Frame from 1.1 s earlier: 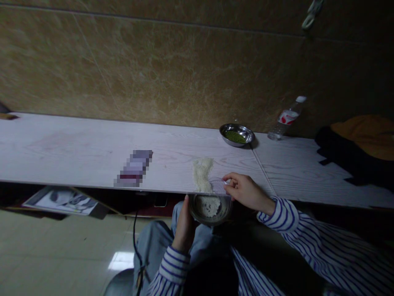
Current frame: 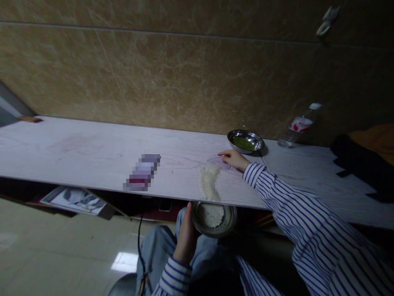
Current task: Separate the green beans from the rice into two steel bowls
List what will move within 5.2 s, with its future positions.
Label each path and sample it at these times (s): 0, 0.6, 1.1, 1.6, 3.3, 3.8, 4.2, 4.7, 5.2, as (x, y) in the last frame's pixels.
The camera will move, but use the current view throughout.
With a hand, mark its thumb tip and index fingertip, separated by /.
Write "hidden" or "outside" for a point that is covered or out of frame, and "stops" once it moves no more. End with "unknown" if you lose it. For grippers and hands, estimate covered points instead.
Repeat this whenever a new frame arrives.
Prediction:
clear plastic protractor: (218, 163) (216, 176) (218, 185) (222, 190) (221, 168) (204, 156) (202, 169) (202, 182) (202, 191)
pile of white rice: (209, 180) (208, 185) (208, 188) (206, 188) (204, 185) (204, 185) (204, 186) (205, 192) (209, 197)
right hand: (222, 159)/(217, 156) (220, 172)/(213, 169) (223, 183)/(217, 179) (226, 188)/(220, 183) (225, 165)/(220, 160) (207, 153)/(202, 150) (203, 164)/(197, 163) (202, 177)/(194, 177) (202, 185)/(193, 185)

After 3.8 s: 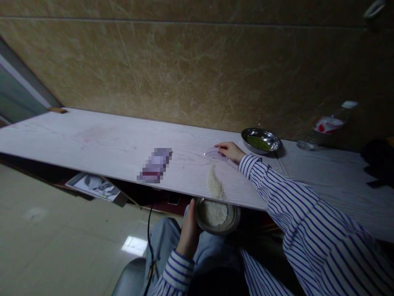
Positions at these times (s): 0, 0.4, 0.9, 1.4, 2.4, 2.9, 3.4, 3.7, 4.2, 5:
clear plastic protractor: (215, 154) (213, 166) (212, 180) (213, 189) (204, 185) (215, 181) (230, 173) (224, 182) (220, 192) (218, 196)
pile of white rice: (215, 183) (215, 185) (216, 190) (219, 196) (222, 193) (222, 193) (222, 193) (223, 193) (221, 206) hidden
right hand: (219, 151)/(213, 148) (215, 162)/(208, 160) (213, 175)/(205, 174) (213, 183)/(204, 182) (206, 179)/(195, 180) (218, 173)/(208, 173) (234, 169)/(229, 165) (229, 178)/(223, 174) (224, 187)/(217, 183) (224, 193)/(217, 189)

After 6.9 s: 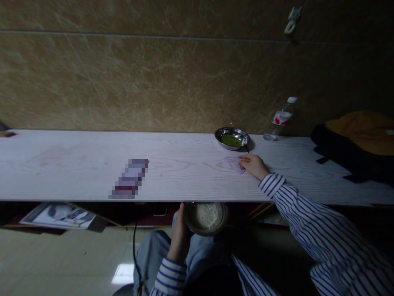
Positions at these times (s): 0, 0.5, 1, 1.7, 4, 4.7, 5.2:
steel bowl of rice: (206, 217) (205, 218) (196, 216) (193, 215) hidden (179, 216) (182, 215)
clear plastic protractor: (233, 164) (206, 186) (209, 158) (213, 137) (195, 136) (185, 153) (194, 151)
left hand: (184, 203)/(192, 199) (182, 204)/(192, 198) (173, 204)/(183, 198) (169, 202)/(176, 197) unknown
right hand: (239, 163)/(236, 159) (211, 181)/(206, 177) (213, 158)/(209, 154) (214, 139)/(210, 137) (193, 131)/(193, 131) (186, 150)/(182, 149) (197, 147)/(193, 145)

